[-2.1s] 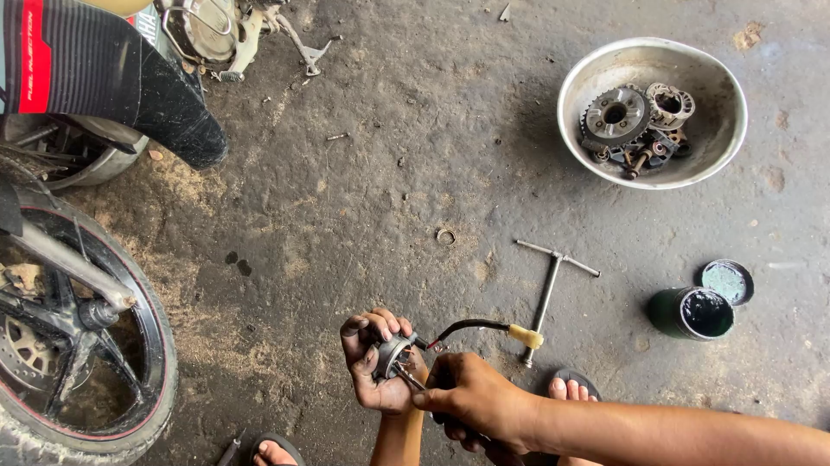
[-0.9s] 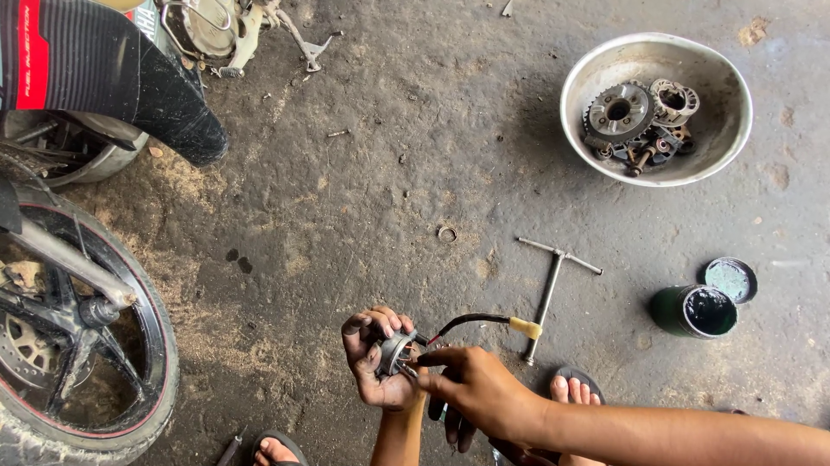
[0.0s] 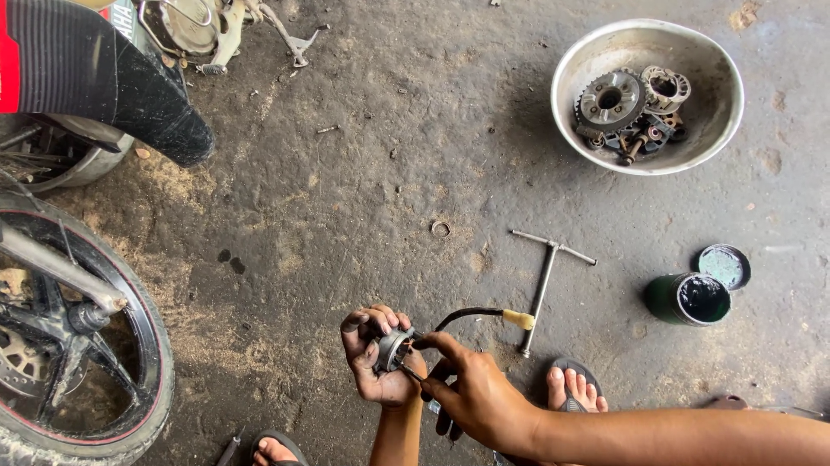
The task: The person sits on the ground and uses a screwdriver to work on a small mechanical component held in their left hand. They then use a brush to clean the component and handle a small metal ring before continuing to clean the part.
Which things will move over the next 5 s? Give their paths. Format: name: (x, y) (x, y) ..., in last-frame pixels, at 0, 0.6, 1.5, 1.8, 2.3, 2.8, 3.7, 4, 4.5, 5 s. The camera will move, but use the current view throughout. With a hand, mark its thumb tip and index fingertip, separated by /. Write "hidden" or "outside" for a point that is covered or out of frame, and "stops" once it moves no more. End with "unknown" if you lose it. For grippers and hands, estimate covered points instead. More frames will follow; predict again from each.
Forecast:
round metal motor end cap with cable and yellow connector: (394, 349) (392, 347) (409, 353) (408, 351) (406, 351) (425, 326) (438, 318) (425, 316) (392, 321) (389, 325)
red-handled screwdriver: (441, 399) (441, 372) (439, 368) (440, 374) (459, 350) (467, 328) (475, 319) (487, 331) (505, 366) (483, 362)
left hand: (372, 349)/(366, 317) (370, 346)/(365, 316) (386, 350)/(383, 320) (383, 347)/(383, 323) (364, 325)/(386, 343) (375, 309)/(412, 304) (444, 333)/(436, 292) (441, 323)/(427, 292) (408, 323)/(392, 300) (405, 327)/(389, 306)
right hand: (425, 383)/(416, 340) (435, 372)/(422, 344) (425, 380)/(428, 362) (423, 384)/(427, 367) (431, 360)/(452, 340) (445, 333)/(457, 326) (454, 317)/(466, 315) (466, 338)/(491, 342) (505, 397)/(496, 365) (505, 395)/(508, 386)

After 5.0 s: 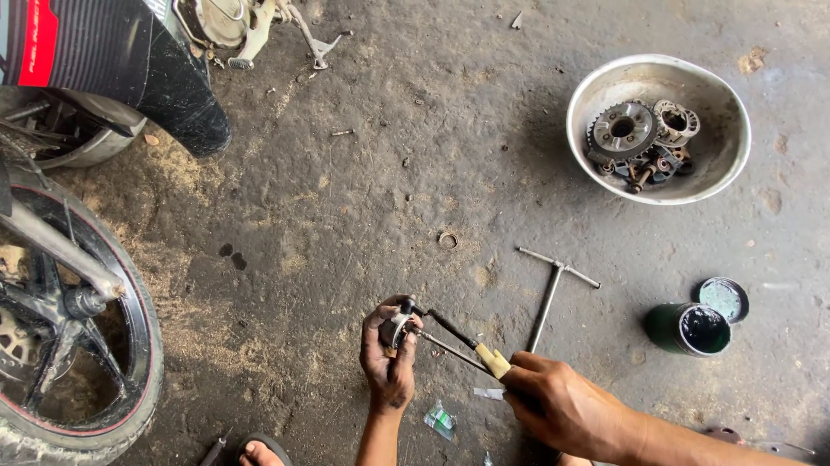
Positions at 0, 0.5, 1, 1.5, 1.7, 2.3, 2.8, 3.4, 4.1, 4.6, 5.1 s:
round metal motor end cap with cable and yellow connector: (397, 329) (401, 331) (404, 331) (404, 333) (404, 331) (403, 329) (395, 329) (391, 332) (382, 339) stops
red-handled screwdriver: (490, 371) (491, 366) (491, 367) (494, 368) (493, 368) (493, 367) (492, 370) (484, 370) (478, 378) (471, 379) (478, 373)
left hand: (412, 332)/(399, 310) (417, 335)/(405, 312) (418, 337)/(406, 313) (419, 336)/(406, 313) (419, 336)/(406, 312) (417, 335)/(404, 310) (411, 333)/(397, 307) (405, 335)/(392, 311) (390, 342)/(379, 320) stops
right hand: (511, 405)/(514, 396) (515, 397)/(511, 384) (516, 399)/(519, 391) (514, 396)/(519, 384) (516, 395)/(521, 386) (511, 395)/(494, 357) (510, 376)/(509, 379) (506, 388)/(509, 376) (501, 400)/(498, 386) (496, 413)/(498, 384) (505, 397)/(497, 371)

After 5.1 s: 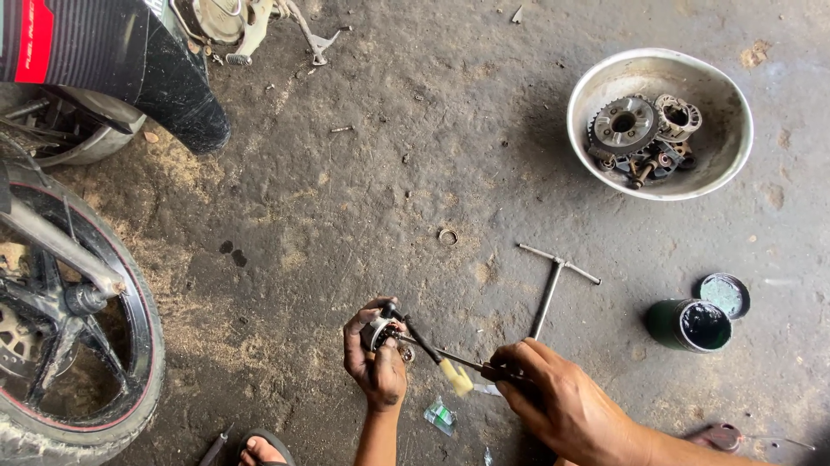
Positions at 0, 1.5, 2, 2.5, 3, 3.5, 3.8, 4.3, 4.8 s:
red-handled screwdriver: (477, 368) (464, 383) (460, 382) (460, 375) (466, 379) (466, 372) stops
right hand: (504, 392)/(497, 366) (482, 398)/(467, 375) (479, 391)/(456, 367) (486, 390)/(464, 369) (482, 418)/(479, 378) (480, 397)/(480, 375) (471, 405)/(468, 382) (485, 395)/(490, 372) (484, 385)/(476, 382)

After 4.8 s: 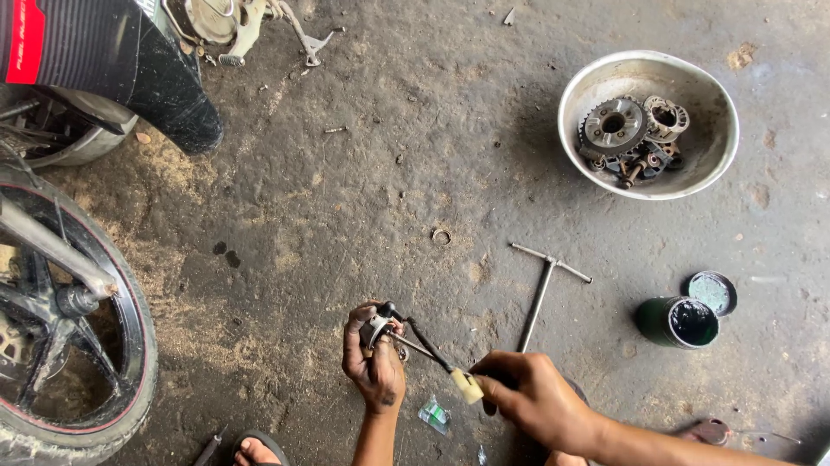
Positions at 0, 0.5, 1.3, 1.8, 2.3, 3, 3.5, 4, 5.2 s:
round metal motor end cap with cable and yellow connector: (376, 331) (363, 322) (340, 364) (344, 372) (341, 374) (339, 378) (303, 403) (280, 415) (269, 419)
red-handled screwdriver: (459, 371) (473, 371) (443, 408) (443, 412) (438, 410) (437, 414) (396, 436) (385, 446) (378, 453)
left hand: (384, 338)/(372, 310) (336, 328)/(354, 296) (312, 353)/(337, 344) (310, 362)/(334, 359) (300, 364)/(330, 364) (299, 366)/(331, 366) (259, 396)/(294, 393) (232, 411)/(270, 407) (220, 418)/(259, 411)
right hand: (480, 384)/(473, 381) (496, 386)/(487, 379) (472, 426)/(458, 403) (467, 432)/(450, 404) (465, 433)/(447, 402) (476, 444)/(449, 406) (450, 453)/(404, 438) outside/(399, 450) outside/(397, 455)

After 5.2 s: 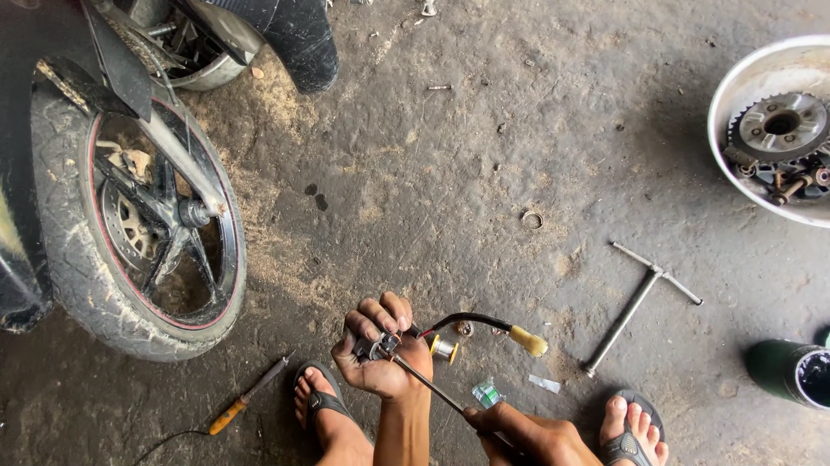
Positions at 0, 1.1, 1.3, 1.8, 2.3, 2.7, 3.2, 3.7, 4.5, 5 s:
round metal motor end cap with cable and yellow connector: (380, 347) (394, 345) (385, 351) (356, 362) (360, 362) (352, 362) (370, 348) (361, 359) (355, 359) (341, 360)
red-handled screwdriver: (460, 410) (482, 405) (468, 415) (446, 430) (447, 431) (438, 429) (461, 418) (446, 430) (445, 436) (425, 432)
left hand: (343, 334)/(372, 338) (357, 328)/(387, 334) (348, 335)/(377, 339) (319, 352)/(349, 353) (320, 353)/(351, 354) (314, 352)/(342, 353) (335, 341)/(362, 341) (324, 347)/(351, 348) (321, 349)/(347, 349) (300, 355)/(330, 350)
right hand: (496, 446)/(478, 418) (528, 442)/(492, 405) (505, 442)/(481, 415) (490, 456)/(453, 429) (491, 463)/(457, 436) (481, 458)/(451, 433) (483, 445)/(464, 416) (480, 455)/(455, 432) (476, 458)/(454, 434) (471, 459)/(439, 438)

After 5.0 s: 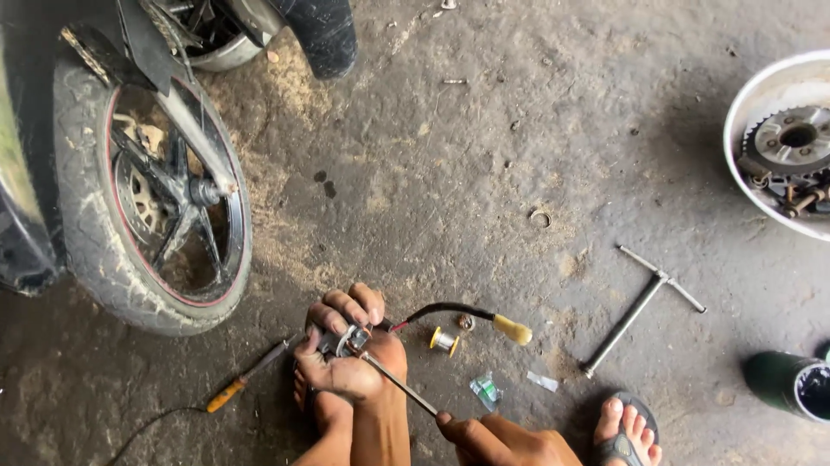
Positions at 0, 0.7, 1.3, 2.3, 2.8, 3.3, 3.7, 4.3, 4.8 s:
round metal motor end cap with cable and yellow connector: (350, 340) (375, 326) (435, 329) (473, 331) (472, 323) (476, 322) (479, 318) stops
red-handled screwdriver: (436, 414) (538, 383) (620, 297) (686, 272) stops
left hand: (310, 333)/(340, 330) (338, 322)/(356, 314) (410, 310)/(420, 318) (450, 322)/(462, 311) (448, 318)/(456, 300) (455, 319)/(459, 298) (456, 316)/(460, 290) (457, 312)/(464, 289) (456, 309)/(464, 286)
right hand: (475, 447)/(445, 424) (570, 422)/(552, 379) (614, 319)/(616, 301) (500, 359)/(498, 338) (503, 357)/(497, 323) (504, 334)/(502, 325) (507, 330)/(503, 323) (506, 352)/(508, 323) (497, 343)/(506, 324)

